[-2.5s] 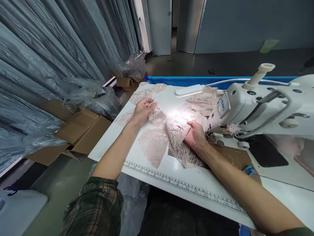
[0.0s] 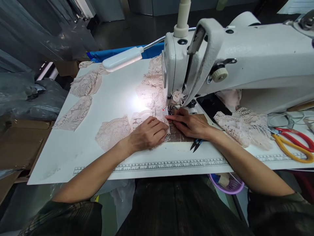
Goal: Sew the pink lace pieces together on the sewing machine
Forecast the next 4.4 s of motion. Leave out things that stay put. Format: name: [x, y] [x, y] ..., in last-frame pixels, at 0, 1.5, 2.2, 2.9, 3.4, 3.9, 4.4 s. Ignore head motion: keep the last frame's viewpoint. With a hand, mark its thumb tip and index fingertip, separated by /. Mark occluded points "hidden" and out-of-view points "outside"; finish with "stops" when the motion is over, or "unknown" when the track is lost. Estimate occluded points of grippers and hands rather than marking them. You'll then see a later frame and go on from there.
left hand: [165, 135]/[166, 137] [165, 134]/[165, 135] [165, 135]/[168, 133] [163, 128]/[165, 122] [162, 130]/[166, 121] [163, 127]/[167, 120] [165, 125]/[170, 119]
right hand: [174, 124]/[165, 118] [179, 125]/[168, 119] [176, 130]/[166, 127] [176, 130]/[166, 127] [176, 131]/[166, 127] [176, 131]/[166, 127] [178, 128]/[168, 126]

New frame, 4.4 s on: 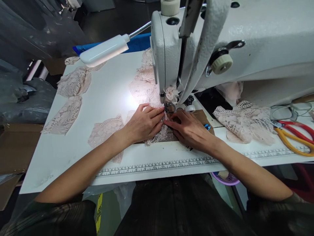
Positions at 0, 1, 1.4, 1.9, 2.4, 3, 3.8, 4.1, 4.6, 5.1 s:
pink lace piece: [155, 124] [154, 124] [154, 123] [154, 122] [148, 119] [146, 116] stops
blue thread snips: [206, 128] [206, 128] [206, 128] [206, 128] [206, 128] [206, 128] [206, 128] [206, 128] [206, 128] [199, 139]
left hand: [161, 124]/[166, 117] [162, 126]/[166, 118] [162, 125]/[167, 117] [162, 121]/[166, 112] [165, 118]/[166, 109] [165, 125]/[166, 125] [166, 123]/[167, 125] [166, 129]/[167, 127] [166, 129]/[167, 127] [159, 130]/[162, 133]
right hand: [176, 127]/[165, 125] [174, 126]/[164, 123] [175, 127]/[165, 124] [173, 125]/[164, 119] [178, 117]/[171, 111] [180, 116]/[174, 114] [174, 122]/[165, 116] [176, 122]/[166, 116] [176, 122]/[164, 118] [198, 138]/[187, 129]

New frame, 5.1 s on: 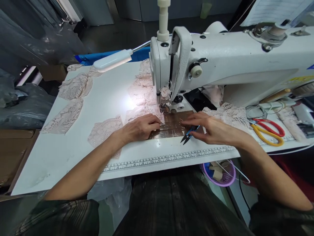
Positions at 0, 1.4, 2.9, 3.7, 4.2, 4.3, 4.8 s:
blue thread snips: [189, 133] [159, 114] [200, 119] stops
left hand: [156, 127]/[158, 131] [156, 116]/[154, 106] [160, 124]/[157, 128] [160, 122]/[161, 123] [160, 120]/[161, 122] [161, 121]/[161, 123] [161, 125]/[162, 125]
right hand: [189, 132]/[180, 125] [158, 113]/[164, 116] [174, 115]/[169, 117] [174, 115]/[169, 118] [171, 117]/[163, 115] [170, 119]/[161, 116] [170, 120]/[161, 117]

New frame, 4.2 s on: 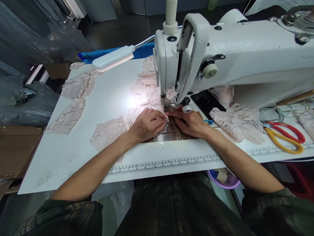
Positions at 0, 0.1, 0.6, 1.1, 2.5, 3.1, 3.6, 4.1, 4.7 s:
pink lace piece: [146, 113] [145, 114] [147, 113] [147, 114] [145, 109] [142, 105] [148, 93] [147, 99] [147, 99]
pink lace piece: [108, 134] [108, 134] [108, 134] [108, 134] [108, 134] [108, 134] [108, 134] [108, 134] [114, 141]
left hand: [164, 122]/[164, 124] [165, 123]/[165, 125] [164, 128]/[166, 127] [165, 132]/[165, 128] [162, 125]/[164, 118] [162, 125]/[165, 114] [158, 105]/[157, 108] unknown
right hand: [176, 119]/[167, 116] [175, 121]/[165, 117] [175, 122]/[165, 118] [175, 123]/[164, 120] [172, 122]/[165, 117] [176, 116]/[178, 114] [178, 117]/[174, 114] [178, 117]/[175, 116] [178, 118]/[173, 113]

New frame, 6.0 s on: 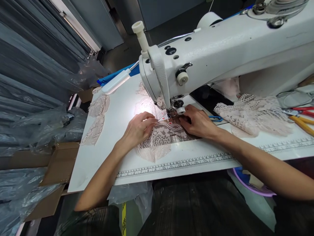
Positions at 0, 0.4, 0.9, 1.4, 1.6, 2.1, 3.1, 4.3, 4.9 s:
pink lace piece: [159, 139] [159, 139] [162, 144] [157, 133] [156, 133] [156, 127] [152, 130] stops
left hand: [156, 126]/[159, 123] [167, 129]/[166, 129] [163, 135]/[160, 135] [167, 116]/[164, 116] [161, 124]/[158, 120] [157, 125]/[156, 127] [163, 140]/[166, 139] [166, 141]/[166, 137] [167, 144]/[166, 137]
right hand: [181, 120]/[175, 117] [177, 122]/[173, 120] [168, 138]/[165, 142] [173, 131]/[168, 128] [175, 132]/[167, 131] [180, 126]/[172, 127] [175, 125]/[168, 119] [179, 129]/[169, 129] [179, 135]/[168, 135]

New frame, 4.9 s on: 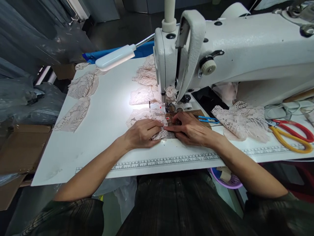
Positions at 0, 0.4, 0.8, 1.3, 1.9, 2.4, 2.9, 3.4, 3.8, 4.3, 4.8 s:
left hand: [162, 139]/[162, 132] [162, 138]/[164, 122] [162, 133]/[164, 119] [163, 137]/[166, 120] [163, 127]/[166, 116] stops
right hand: [175, 132]/[163, 130] [174, 132]/[163, 129] [174, 132]/[163, 129] [173, 132]/[164, 130] [174, 129]/[165, 126] [174, 128]/[165, 125] [174, 128]/[165, 126] [174, 129]/[164, 125] [174, 128]/[164, 125] [174, 129]/[165, 124] [173, 125]/[165, 122]

